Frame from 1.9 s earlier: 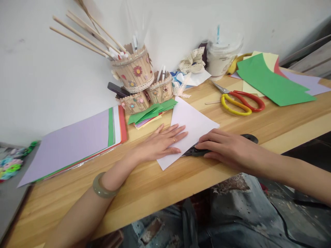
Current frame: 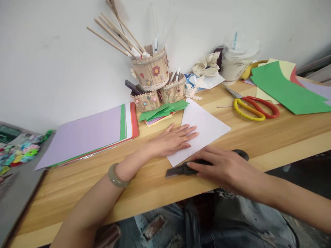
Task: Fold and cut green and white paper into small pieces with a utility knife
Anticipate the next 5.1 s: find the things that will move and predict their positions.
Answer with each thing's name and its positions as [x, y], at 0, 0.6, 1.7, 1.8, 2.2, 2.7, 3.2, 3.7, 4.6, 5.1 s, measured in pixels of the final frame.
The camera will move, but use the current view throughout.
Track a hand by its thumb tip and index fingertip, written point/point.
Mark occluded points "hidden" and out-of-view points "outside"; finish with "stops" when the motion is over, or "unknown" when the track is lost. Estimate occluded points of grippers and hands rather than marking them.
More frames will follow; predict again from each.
white square paper sheet: [199, 131] [194, 127] [194, 127] [195, 128] [197, 127] [197, 121] [180, 148] [192, 171] [183, 159] [179, 149]
white rectangular paper strip: hidden [190, 136] outside outside [315, 85] [309, 85] stops
black utility knife: [208, 164] [242, 143] [242, 125] stops
left hand: [191, 146]/[199, 134] [182, 140]/[184, 116] [187, 133]/[187, 127] [191, 141]/[189, 127] [187, 148]/[190, 139] [175, 130]/[173, 145] [152, 149]/[147, 131] [190, 196]/[201, 169] [155, 179]/[162, 181] [152, 155]/[142, 141]
right hand: [199, 171]/[187, 167] [246, 151]/[233, 137] outside unknown

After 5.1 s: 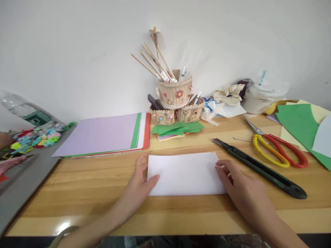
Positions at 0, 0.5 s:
left hand: [157, 174]/[150, 155] [155, 174]/[161, 169]

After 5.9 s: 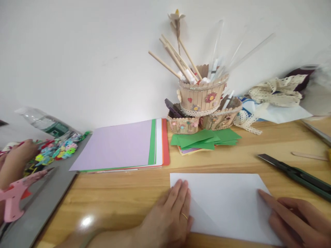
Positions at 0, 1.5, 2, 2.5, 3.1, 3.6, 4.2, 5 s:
white square paper sheet: [225, 205] [220, 205] [221, 203] [218, 202] [221, 201] [224, 204] [224, 210] [225, 211]

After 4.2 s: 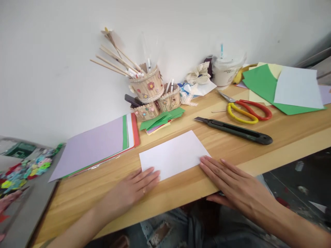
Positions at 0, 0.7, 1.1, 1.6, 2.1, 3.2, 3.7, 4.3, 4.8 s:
white square paper sheet: [174, 155] [174, 155] [172, 157] [174, 161] [196, 182] [181, 151] [176, 150] stops
left hand: [145, 189]/[161, 180] [135, 196]/[150, 184] [132, 194]/[149, 185] [129, 190]/[146, 188] [182, 194]/[189, 184] [173, 163]/[173, 168] [176, 172]/[172, 165] [169, 171]/[172, 167] [170, 173]/[172, 167]
right hand: [207, 191]/[201, 164] [182, 218]/[176, 173] [213, 193]/[208, 160] [215, 187]/[204, 162] [231, 203]/[211, 192] [191, 143]/[182, 142] [173, 159]/[166, 149] [174, 159]/[163, 151] [173, 158]/[162, 150]

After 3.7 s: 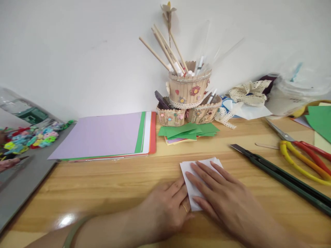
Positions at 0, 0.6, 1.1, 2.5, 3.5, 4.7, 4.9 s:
white square paper sheet: [202, 180] [203, 181] [203, 181] [202, 182] [208, 185] [203, 174] [204, 173]
left hand: [196, 211]/[189, 197] [191, 212]/[192, 202] [189, 213]/[192, 202] [196, 197]/[187, 186] [193, 202]/[190, 183] [204, 196]/[214, 181] [206, 199]/[216, 184]
right hand: [197, 194]/[188, 174] [197, 192]/[183, 174] [196, 191]/[182, 173] [195, 193]/[181, 170] outside/[201, 208] [216, 195]/[217, 162] [224, 204]/[221, 163]

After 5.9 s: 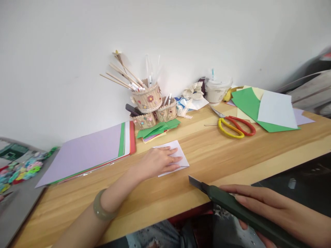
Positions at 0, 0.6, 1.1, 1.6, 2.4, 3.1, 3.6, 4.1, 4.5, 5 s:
white square paper sheet: [172, 157] [172, 157] [172, 157] [171, 156] [172, 157] [172, 157] [172, 166] [166, 164] stops
black utility knife: [246, 215] [221, 190] [213, 190] [214, 186] [206, 170] [198, 143] [214, 149] [209, 193] stops
left hand: [179, 167]/[180, 161] [180, 167]/[180, 161] [179, 168]/[184, 156] [179, 168]/[184, 155] [180, 168]/[178, 146] [179, 167]/[180, 147] [179, 159]/[168, 148] [169, 150]/[170, 147] [165, 148]/[170, 148] [166, 147]/[170, 148]
right hand: [238, 194]/[217, 185] [225, 206]/[197, 182] [222, 193]/[205, 175] [229, 188]/[209, 170] [209, 170]/[198, 156] [193, 143]/[189, 135] [211, 151]/[205, 138] [220, 196]/[199, 181] stops

